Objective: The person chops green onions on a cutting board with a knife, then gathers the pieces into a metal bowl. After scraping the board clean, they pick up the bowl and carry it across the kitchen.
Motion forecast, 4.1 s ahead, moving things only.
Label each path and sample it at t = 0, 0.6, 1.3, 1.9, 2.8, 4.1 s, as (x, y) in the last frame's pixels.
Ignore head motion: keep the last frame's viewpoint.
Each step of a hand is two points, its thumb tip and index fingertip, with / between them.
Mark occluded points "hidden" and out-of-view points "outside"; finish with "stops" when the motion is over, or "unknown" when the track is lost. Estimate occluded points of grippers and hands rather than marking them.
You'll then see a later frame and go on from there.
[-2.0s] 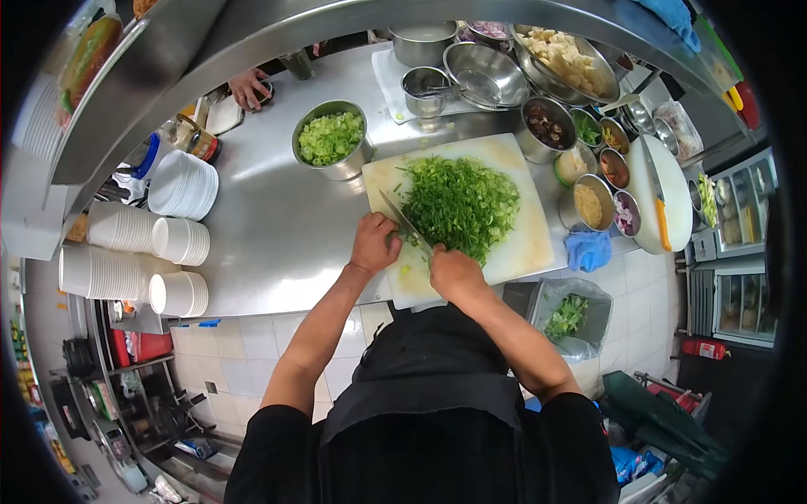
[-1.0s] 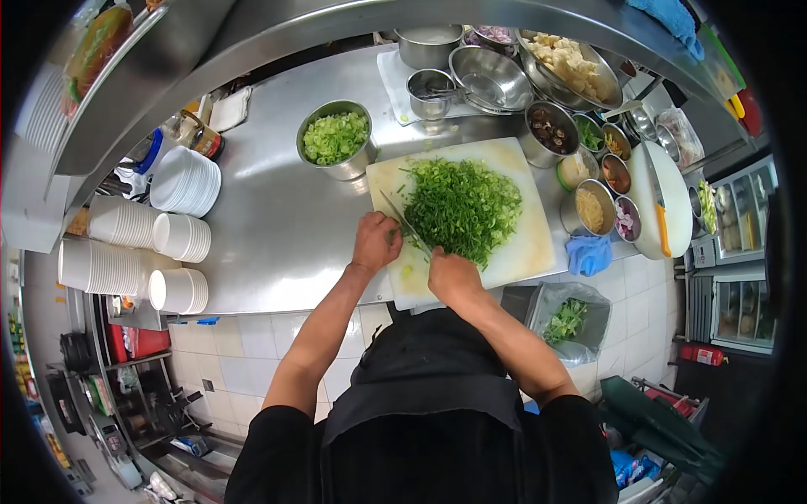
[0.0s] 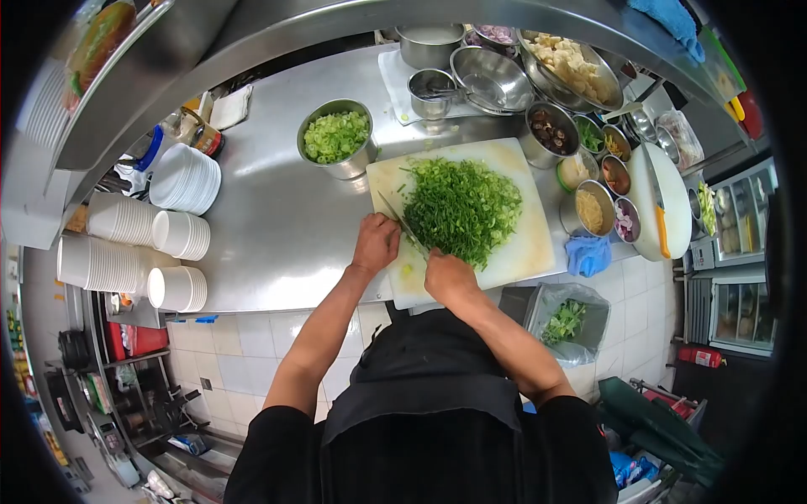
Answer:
large steel cleaver knife: (410, 232) (413, 231) (439, 224) (434, 232) (435, 227) (489, 287)
round metal bowl of green onions: (338, 139) (338, 139) (336, 140) (328, 214) stops
left hand: (395, 229)/(398, 226) (372, 244)/(373, 233) (332, 174)/(319, 159) (350, 265)/(328, 248) (499, 269)/(507, 210) (492, 234)/(484, 220)
right hand: (437, 265)/(437, 259) (439, 269)/(444, 262) (455, 245)/(463, 245) (446, 270)/(444, 256) (507, 256)/(505, 244) (491, 301)/(492, 313)

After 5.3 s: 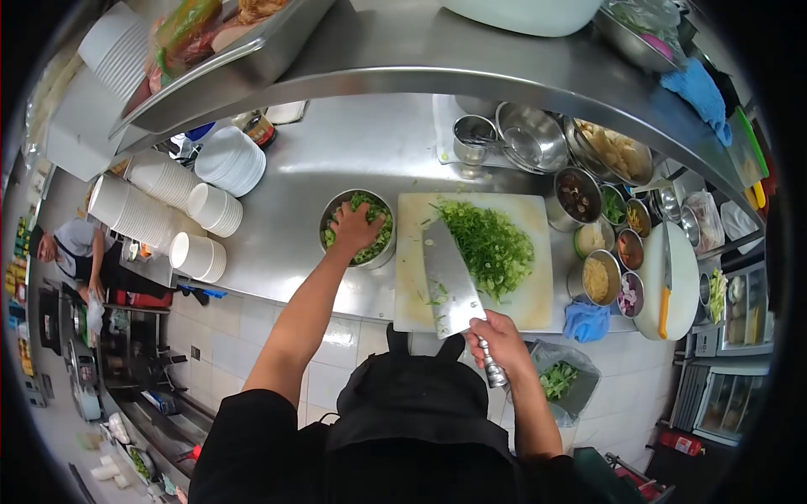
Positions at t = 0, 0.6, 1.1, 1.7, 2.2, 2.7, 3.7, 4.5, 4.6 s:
large steel cleaver knife: (453, 287) (546, 307) (484, 326) (454, 320) (410, 288) (482, 287) (499, 250) (541, 278) (553, 299)
pile of chopped green onions: (485, 247) (492, 253) (489, 249) (480, 240) (479, 245) (479, 245) (478, 262) (472, 270) (473, 269)
left hand: (383, 216)/(367, 203) (489, 248)/(481, 219) (501, 277)/(500, 261) (461, 258)/(454, 241) (375, 220)/(363, 205) (388, 224)/(371, 193) (474, 248)/(471, 229) (438, 307)/(439, 250) (449, 290)/(440, 243)
right hand: (471, 320)/(470, 328) (547, 338)/(544, 344) (481, 347)/(478, 353) (456, 335)/(456, 345) (430, 309)/(434, 316) (493, 326)/(493, 335) (528, 284)/(528, 282) (558, 311)/(558, 323) (561, 329)/(557, 343)

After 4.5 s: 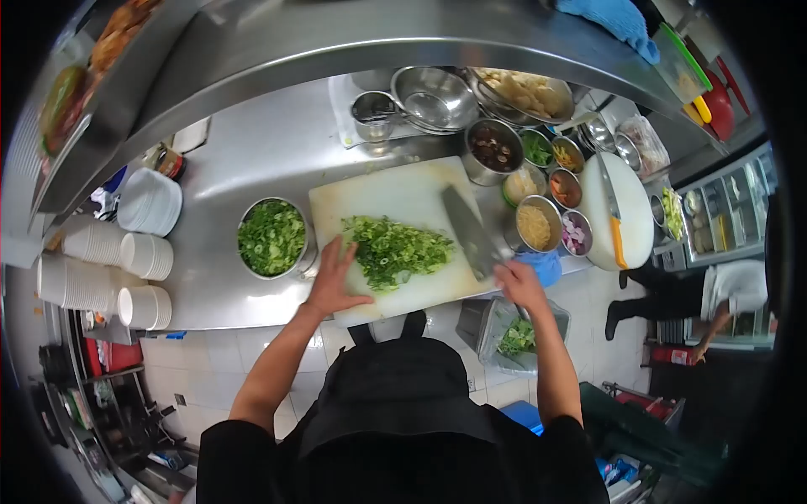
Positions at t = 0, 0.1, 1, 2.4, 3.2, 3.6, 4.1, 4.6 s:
large steel cleaver knife: (473, 239) (491, 257) (411, 312) (393, 279) (464, 227) (438, 226) (417, 234) (422, 316)
left hand: (371, 295)/(356, 239) (379, 275)/(357, 231) (416, 263)/(404, 246) (293, 226)/(280, 214) (367, 217)/(362, 200) (360, 215)/(339, 196) (362, 251)/(340, 226) (435, 274)/(418, 246)
right hand: (498, 268)/(502, 281) (508, 286)/(507, 300) (416, 326)/(417, 341) (418, 308)/(421, 320) (479, 264)/(482, 267) (470, 255)/(473, 255) (457, 247)/(459, 246) (434, 326)/(437, 341)

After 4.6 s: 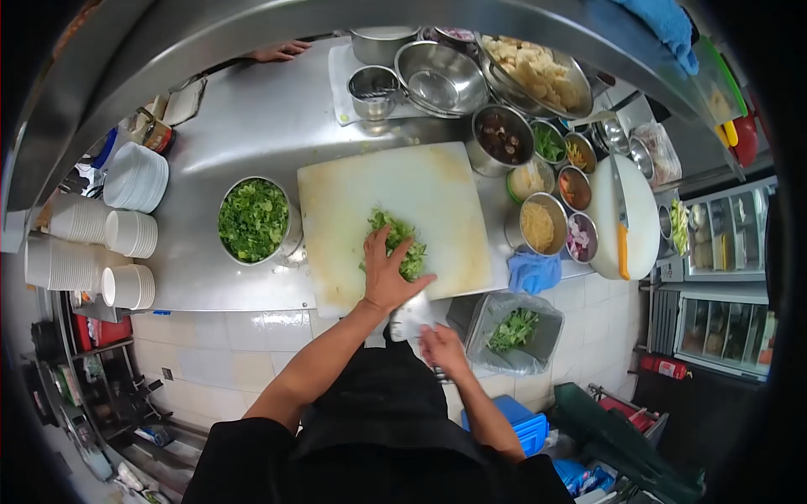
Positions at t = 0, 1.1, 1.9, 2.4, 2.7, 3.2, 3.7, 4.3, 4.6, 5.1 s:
large steel cleaver knife: (410, 312) (331, 286) (440, 227) (395, 224) (446, 238) (407, 281) (353, 288) (304, 269) (382, 246) (425, 224)
pile of chopped green onions: (396, 246) (392, 241) (392, 241) (396, 248) (394, 258) (391, 265) (332, 248) (245, 223) (249, 223) (254, 232)
left hand: (427, 270)/(410, 239) (275, 203)/(262, 187) (342, 198)/(336, 189) (382, 278)/(343, 236) (387, 265)/(359, 217) (383, 274)/(364, 227) (349, 249)/(340, 229) (254, 195)/(251, 193) (256, 196)/(252, 197) (253, 177)/(243, 183)
right hand: (422, 325)/(424, 340) (359, 317)/(362, 332) (469, 262)/(475, 269) (433, 255)/(433, 248) (476, 271)/(480, 280) (423, 309)/(426, 326) (356, 309)/(360, 328) (331, 296)/(337, 314) (401, 283)/(402, 300) (439, 267)/(438, 283)

